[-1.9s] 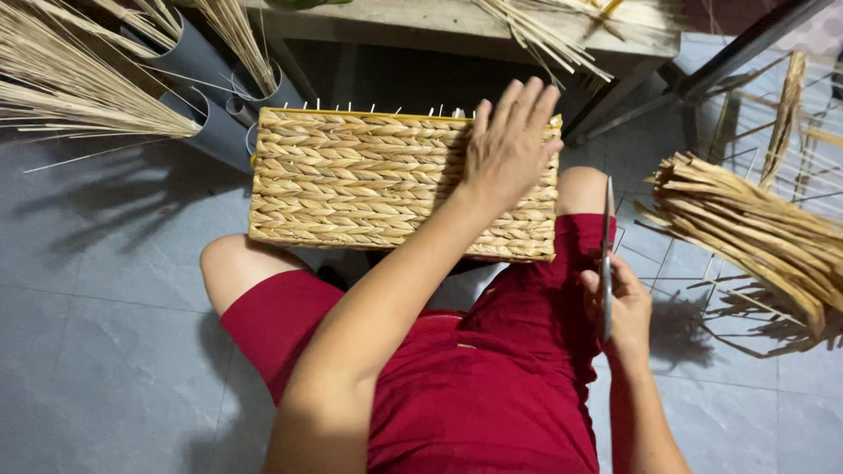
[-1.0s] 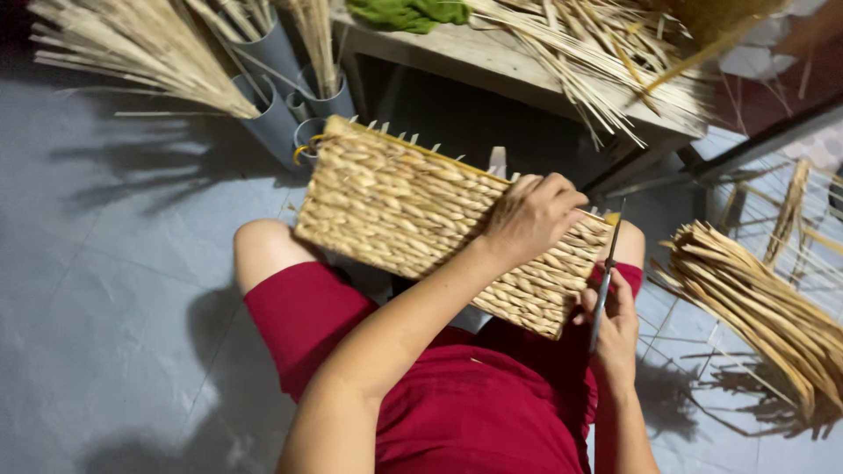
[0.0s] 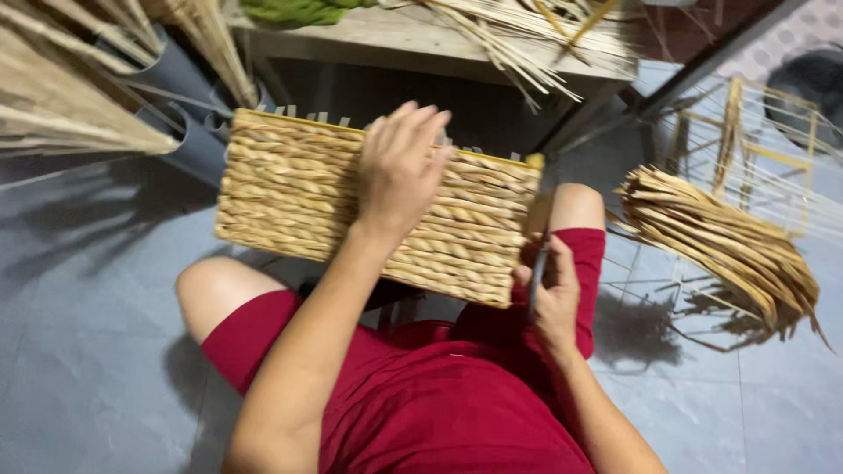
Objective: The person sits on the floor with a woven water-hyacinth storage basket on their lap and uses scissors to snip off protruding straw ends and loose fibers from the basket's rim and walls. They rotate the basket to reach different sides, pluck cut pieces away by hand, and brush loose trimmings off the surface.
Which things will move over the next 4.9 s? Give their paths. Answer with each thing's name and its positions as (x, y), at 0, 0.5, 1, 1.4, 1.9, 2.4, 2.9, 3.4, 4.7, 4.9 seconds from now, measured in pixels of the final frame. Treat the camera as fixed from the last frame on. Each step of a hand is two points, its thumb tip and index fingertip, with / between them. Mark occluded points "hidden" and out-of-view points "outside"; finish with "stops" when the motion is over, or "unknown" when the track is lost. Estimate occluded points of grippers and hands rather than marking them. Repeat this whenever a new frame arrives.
woven water-hyacinth basket: (375, 204) (372, 227) (410, 255) (432, 259) (422, 259) (425, 255) (426, 252) (419, 256) (413, 254) (411, 253)
large metal scissors: (540, 257) (545, 253) (564, 247) (572, 279) (564, 305) (485, 351) (469, 350) (475, 369) (579, 310) (572, 308)
left hand: (447, 147)/(441, 117) (405, 123)/(363, 160) (225, 141)/(253, 197) (280, 180)/(307, 201) (359, 334)/(353, 327) (390, 354)/(388, 346) (386, 358)/(384, 352) (363, 337)/(359, 330) (531, 304)/(525, 308) (535, 307)/(526, 307)
right hand: (519, 268)/(539, 237) (533, 256)/(533, 242) (539, 267)/(546, 238) (538, 303)/(552, 272) (567, 333)/(572, 287) (519, 367)/(491, 330) (508, 367)/(472, 330) (511, 383)/(479, 349) (586, 320)/(586, 291) (584, 316)/(579, 287)

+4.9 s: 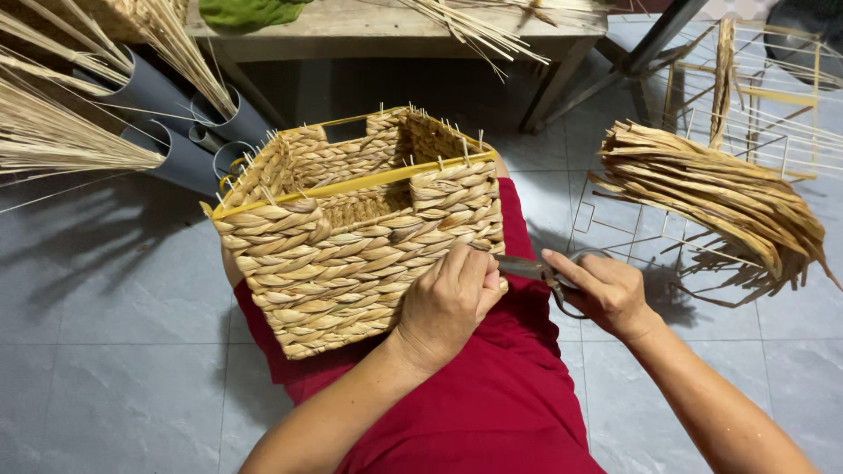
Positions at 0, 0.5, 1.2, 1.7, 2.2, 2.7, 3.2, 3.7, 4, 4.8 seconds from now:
woven water-hyacinth basket: (362, 230) (372, 235) (371, 237) (360, 227) (366, 231) (371, 236) (362, 237) (370, 234) (352, 234) (327, 234)
large metal scissors: (545, 273) (580, 213) (527, 193) (538, 231) (494, 284) (490, 286) (532, 295) (537, 255) (489, 273) (313, 338)
left hand: (494, 273)/(483, 273) (497, 353)/(505, 330) (477, 312)/(487, 279) (446, 267)/(451, 241) (464, 207)/(453, 203) (464, 215)/(458, 209) (456, 215)/(481, 173) (236, 245)/(230, 214) (246, 258)/(238, 225) (271, 269)/(250, 263)
right hand: (560, 280)/(548, 250) (570, 265)/(572, 198) (553, 255)/(536, 186) (550, 264)/(537, 193) (506, 279)/(484, 244) (500, 284)/(491, 246) (523, 292)/(526, 258) (534, 289)/(534, 236) (529, 301)/(486, 245) (357, 314)/(309, 300)

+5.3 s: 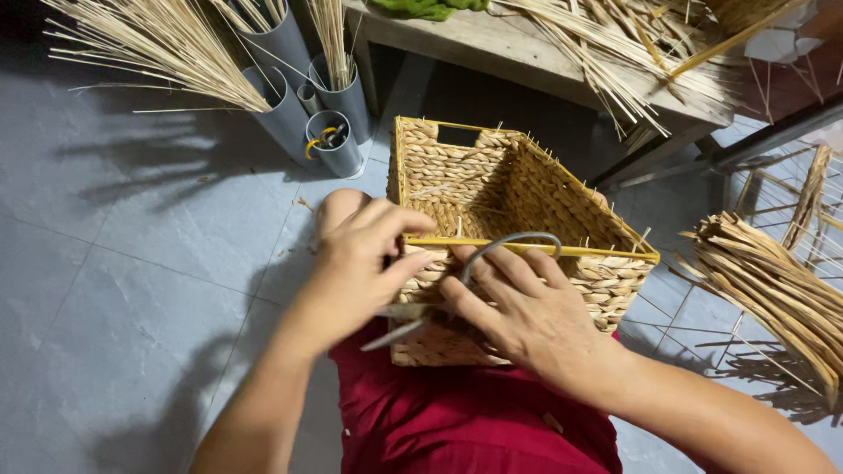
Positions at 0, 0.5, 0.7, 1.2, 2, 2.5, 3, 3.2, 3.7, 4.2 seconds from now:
woven water-hyacinth basket: (507, 244) (506, 242) (509, 245) (501, 243) (519, 250) (527, 249) (528, 250) (530, 248) (530, 246) (501, 246)
large metal scissors: (437, 313) (559, 321) (584, 305) (520, 265) (591, 296) (565, 287) (560, 289) (573, 313) (669, 312) (610, 332)
left hand: (425, 254)/(418, 228) (404, 234)/(401, 225) (398, 239)/(392, 230) (389, 237)/(385, 226) (490, 247)/(485, 235) (493, 244)/(495, 233) (497, 237)/(495, 231) (474, 192)/(482, 181) (575, 238)/(577, 217) (571, 249)/(561, 247)
right hand: (482, 312)/(449, 275) (594, 342)/(575, 284) (610, 330)/(605, 282) (557, 295)/(547, 232) (632, 340)/(614, 284) (603, 330)/(584, 259) (599, 330)/(583, 265) (616, 351)/(591, 292) (681, 357)/(689, 305) (574, 339)/(604, 310)

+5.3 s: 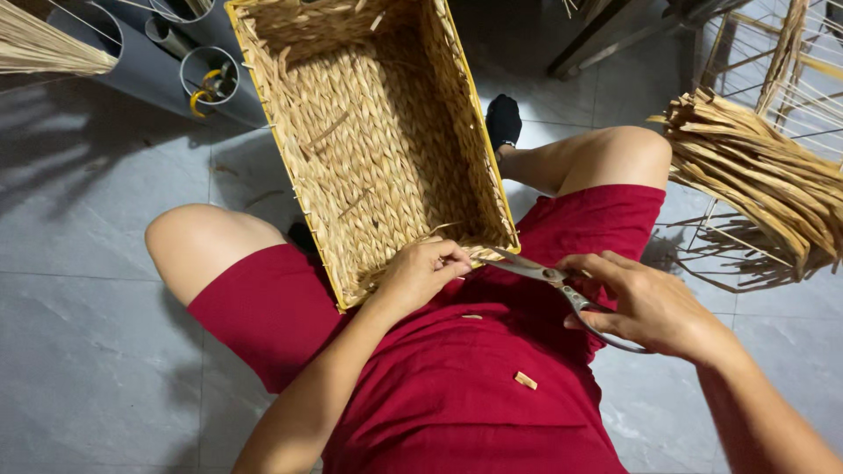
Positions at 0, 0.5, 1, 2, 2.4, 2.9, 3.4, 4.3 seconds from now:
woven water-hyacinth basket: (373, 145) (374, 152) (379, 136) (415, 128) (425, 41) (400, 48) (426, 50) (480, 58)
large metal scissors: (551, 275) (510, 266) (505, 277) (518, 237) (523, 178) (514, 181) (531, 169) (583, 109)
left hand: (466, 269)/(463, 264) (461, 258)/(452, 259) (457, 241)/(449, 246) (325, 159)/(299, 122) (321, 56)/(295, 9) (304, 57)/(278, 17) (287, 104)/(274, 87) (385, 118)/(392, 113)
right hand: (562, 326)/(561, 262) (537, 306)/(509, 254) (537, 304)/(515, 269) (525, 266)/(538, 225) (521, 209)/(531, 173) (513, 210)/(521, 174) (527, 195)/(548, 161) (570, 141)/(595, 102)

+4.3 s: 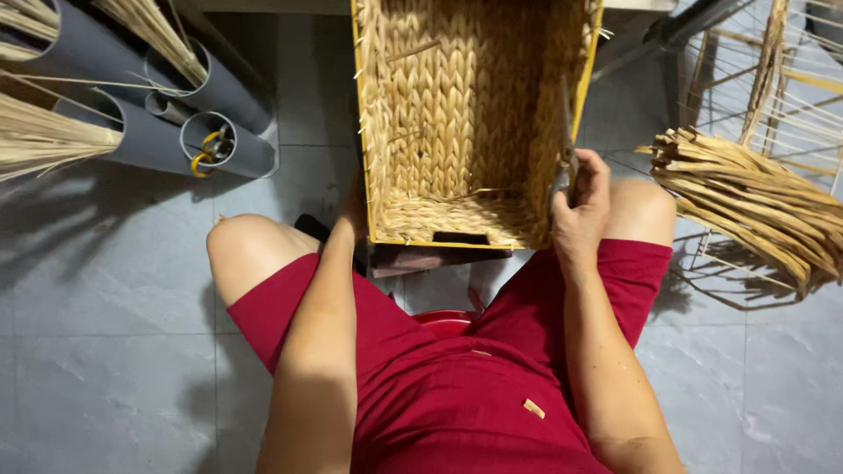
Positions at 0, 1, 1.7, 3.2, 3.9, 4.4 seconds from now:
woven water-hyacinth basket: (464, 112) (479, 129) (456, 122) stops
large metal scissors: (568, 158) (580, 175) (586, 236) (535, 237) (519, 229) (510, 224)
left hand: (377, 170)/(385, 162) (388, 180)/(370, 139) (423, 173)/(429, 152) (487, 200)/(491, 197) (494, 203)/(490, 195) (494, 201)/(487, 195)
right hand: (558, 188)/(578, 152) (567, 203)/(590, 170) (594, 265)/(567, 261) (535, 291)/(549, 227) (520, 258)/(532, 232) (509, 240)/(526, 234)

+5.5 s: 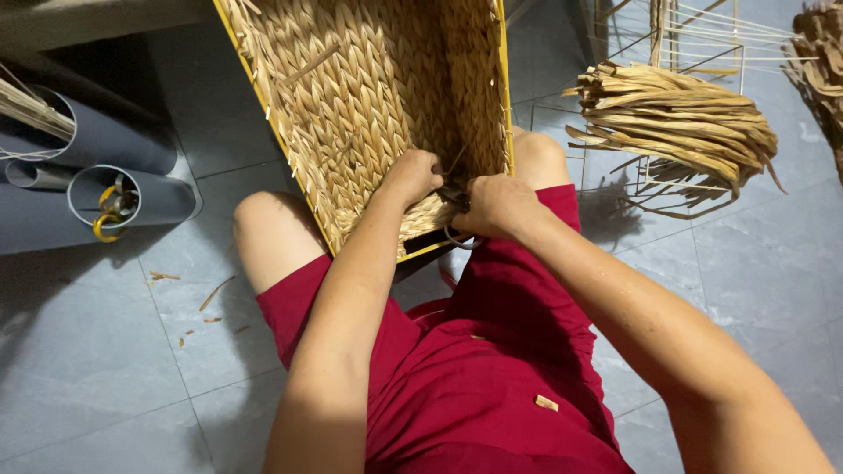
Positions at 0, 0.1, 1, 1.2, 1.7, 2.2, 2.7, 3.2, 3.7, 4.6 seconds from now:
large metal scissors: (460, 200) (456, 199) (455, 200) (454, 201) (456, 203) (485, 222) (447, 216) (430, 212) (488, 206) (480, 209)
thin straw strand: (454, 162) (455, 162) (457, 161) (457, 161) (458, 157) (414, 114) hidden hidden hidden hidden
left hand: (439, 181)/(436, 174) (440, 182)/(437, 175) (442, 182)/(434, 176) (441, 183)/(433, 177) (439, 178)/(429, 175) (398, 154)/(397, 146) (381, 188)/(381, 187) (382, 180)/(382, 180) (386, 167)/(392, 170) (404, 185)/(432, 178)
right hand: (460, 222)/(483, 206) (457, 218)/(478, 204) (461, 216)/(478, 212) (461, 219)/(480, 215) (460, 219)/(477, 214) (501, 256)/(498, 211) (451, 242)/(459, 207) (438, 231)/(444, 213) (502, 246)/(500, 197) (488, 249)/(493, 204)

